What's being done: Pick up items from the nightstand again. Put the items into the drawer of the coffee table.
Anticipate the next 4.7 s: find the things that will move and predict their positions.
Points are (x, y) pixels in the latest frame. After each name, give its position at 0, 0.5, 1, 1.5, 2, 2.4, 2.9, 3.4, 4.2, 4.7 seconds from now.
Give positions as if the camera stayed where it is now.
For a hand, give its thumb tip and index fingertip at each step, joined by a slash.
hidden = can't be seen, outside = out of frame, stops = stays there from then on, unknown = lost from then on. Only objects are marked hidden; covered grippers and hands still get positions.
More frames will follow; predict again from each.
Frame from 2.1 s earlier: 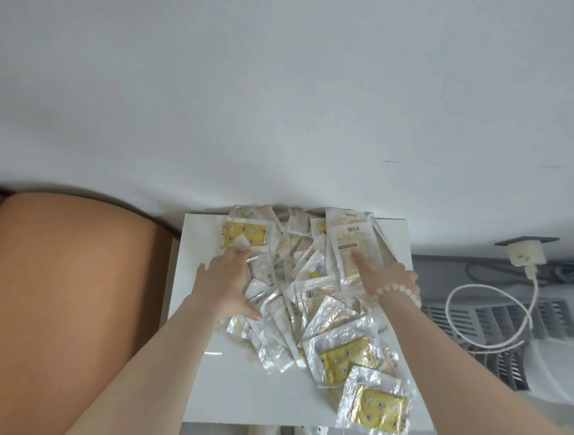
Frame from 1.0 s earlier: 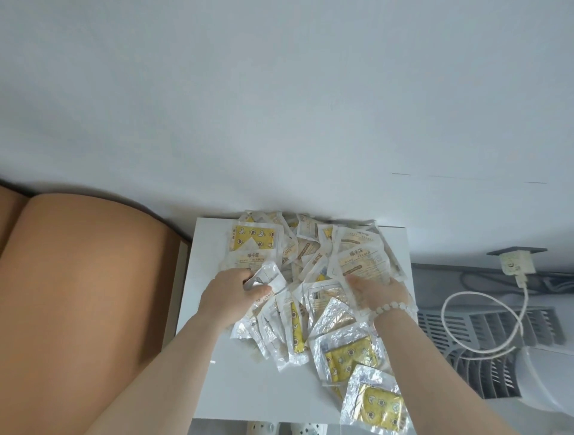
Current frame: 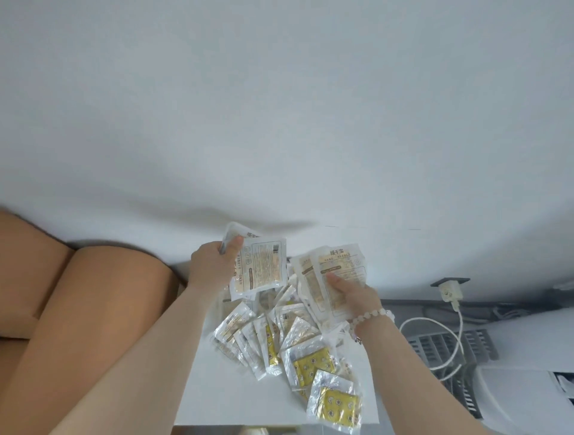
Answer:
bunch of white printed packets: (257, 263) (325, 231) (447, 264) outside hidden hidden hidden hidden hidden hidden
bunch of white printed packets: (332, 279) (434, 237) outside outside hidden hidden hidden hidden hidden hidden
left hand: (238, 235)/(227, 264) (296, 177)/(289, 220) (444, 186)/(424, 253) unknown
right hand: (322, 276)/(331, 284) (430, 232)/(410, 242) outside/(570, 304) unknown

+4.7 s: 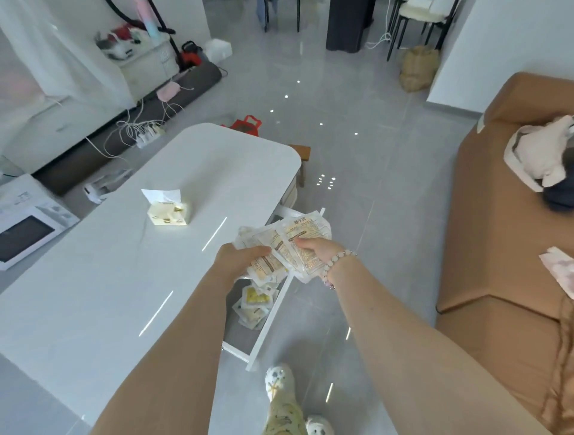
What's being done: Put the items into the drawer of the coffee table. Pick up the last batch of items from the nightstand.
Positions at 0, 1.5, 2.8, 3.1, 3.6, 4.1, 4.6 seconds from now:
bunch of white printed packets: (300, 244) (279, 239) (287, 234) (287, 234) hidden hidden hidden
left hand: (268, 252)/(264, 248) (271, 258)/(263, 268) (168, 116)/(165, 122) (33, 183)/(27, 205) unknown
right hand: (288, 238)/(295, 245) (288, 247)/(286, 245) (205, 105)/(196, 104) (61, 147)/(56, 156) unknown

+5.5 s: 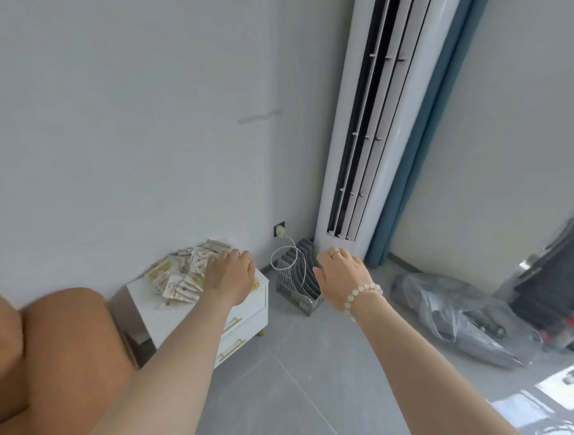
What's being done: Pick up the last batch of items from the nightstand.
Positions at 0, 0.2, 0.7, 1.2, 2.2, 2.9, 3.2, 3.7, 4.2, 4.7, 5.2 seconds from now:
bunch of yellow patterned packets: hidden hidden (195, 285) (195, 285) (192, 282) (193, 285) (193, 288) (187, 283) (177, 217) (203, 157) (264, 157)
bunch of yellow patterned packets: (254, 283) (254, 283) (254, 283) (254, 283) (230, 291) (214, 284) (210, 283) (209, 272) (208, 212) (231, 166) (299, 179)
left hand: (250, 257)/(245, 257) (219, 238)/(216, 237) (174, 216)/(169, 217) (169, 245)/(163, 248) (197, 277)/(192, 285) (196, 282)/(192, 289) (193, 287)/(192, 287) (181, 278)/(176, 283) (174, 214)/(172, 216) (200, 152)/(204, 157) (271, 154)/(269, 157)
right hand: (315, 262)/(318, 256) (280, 233)/(282, 231) (224, 197)/(224, 198) (215, 241)/(215, 236) (223, 278)/(232, 277) (212, 264)/(225, 277) (201, 269)/(217, 277) (203, 255)/(217, 262) (194, 200)/(207, 211) (220, 155)/(226, 164) (290, 162)/(292, 169)

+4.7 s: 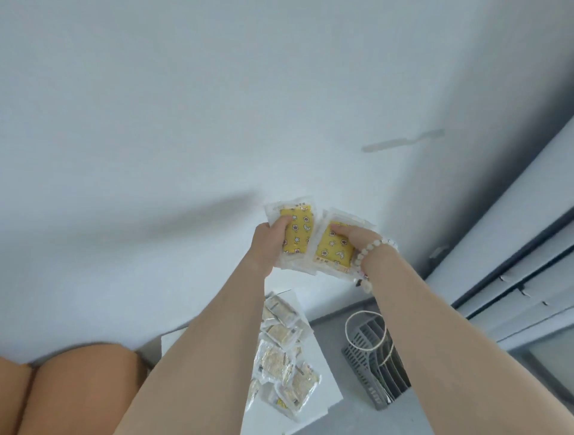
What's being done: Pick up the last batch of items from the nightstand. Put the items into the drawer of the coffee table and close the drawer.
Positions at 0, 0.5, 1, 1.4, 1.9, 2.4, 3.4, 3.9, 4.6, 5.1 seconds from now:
bunch of yellow patterned packets: (295, 232) (431, 288) hidden hidden hidden hidden hidden hidden hidden hidden
bunch of yellow patterned packets: (339, 245) (506, 357) hidden hidden hidden hidden hidden hidden hidden hidden
left hand: (291, 217)/(297, 228) (452, 289)/(442, 287) unknown
right hand: (326, 225)/(331, 237) (500, 326)/(498, 339) unknown

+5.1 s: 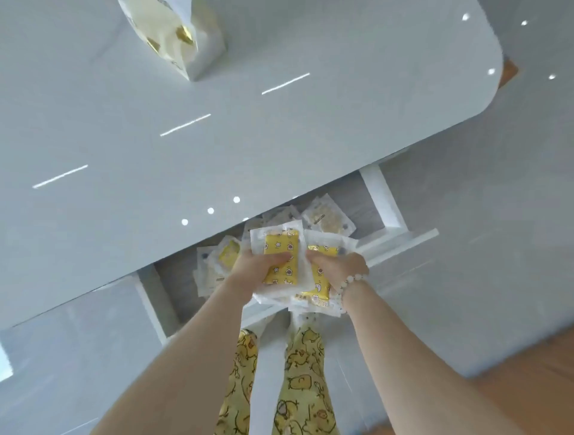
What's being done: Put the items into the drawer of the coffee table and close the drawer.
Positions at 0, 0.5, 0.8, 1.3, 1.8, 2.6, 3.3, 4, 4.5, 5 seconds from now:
bunch of yellow patterned packets: (281, 258) (281, 230) (283, 229) (285, 226) (292, 221) hidden hidden hidden hidden hidden
bunch of yellow patterned packets: (323, 273) (309, 227) (313, 225) (316, 222) (324, 223) hidden hidden hidden hidden hidden
left hand: (293, 256)/(279, 251) (289, 222)/(277, 227) (288, 220)/(276, 225) (283, 220)/(267, 217) (307, 228)/(293, 219) unknown
right hand: (306, 247)/(332, 249) (303, 228)/(310, 225) (312, 220)/(319, 215) (314, 219)/(330, 208) (346, 189)/(352, 176) unknown

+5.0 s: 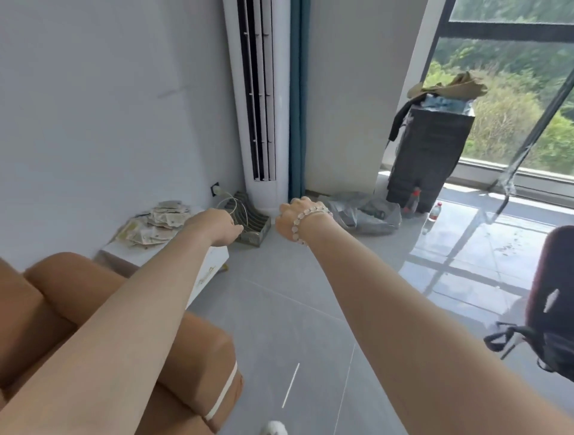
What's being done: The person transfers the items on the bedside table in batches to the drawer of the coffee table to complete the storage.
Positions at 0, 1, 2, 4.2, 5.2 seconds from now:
bunch of white and beige packets: hidden hidden (154, 189) (170, 248) (119, 154)
bunch of white and beige packets: hidden (194, 218) (194, 218) (187, 221) (142, 138)
left hand: (237, 224)/(219, 235) (202, 159)/(192, 165) (126, 160)/(125, 170) (166, 233)/(160, 236) (120, 150)/(115, 151)
right hand: (284, 218)/(286, 216) (231, 159)/(230, 159) (151, 154)/(148, 155) (190, 226)/(196, 233) (140, 141)/(145, 147)

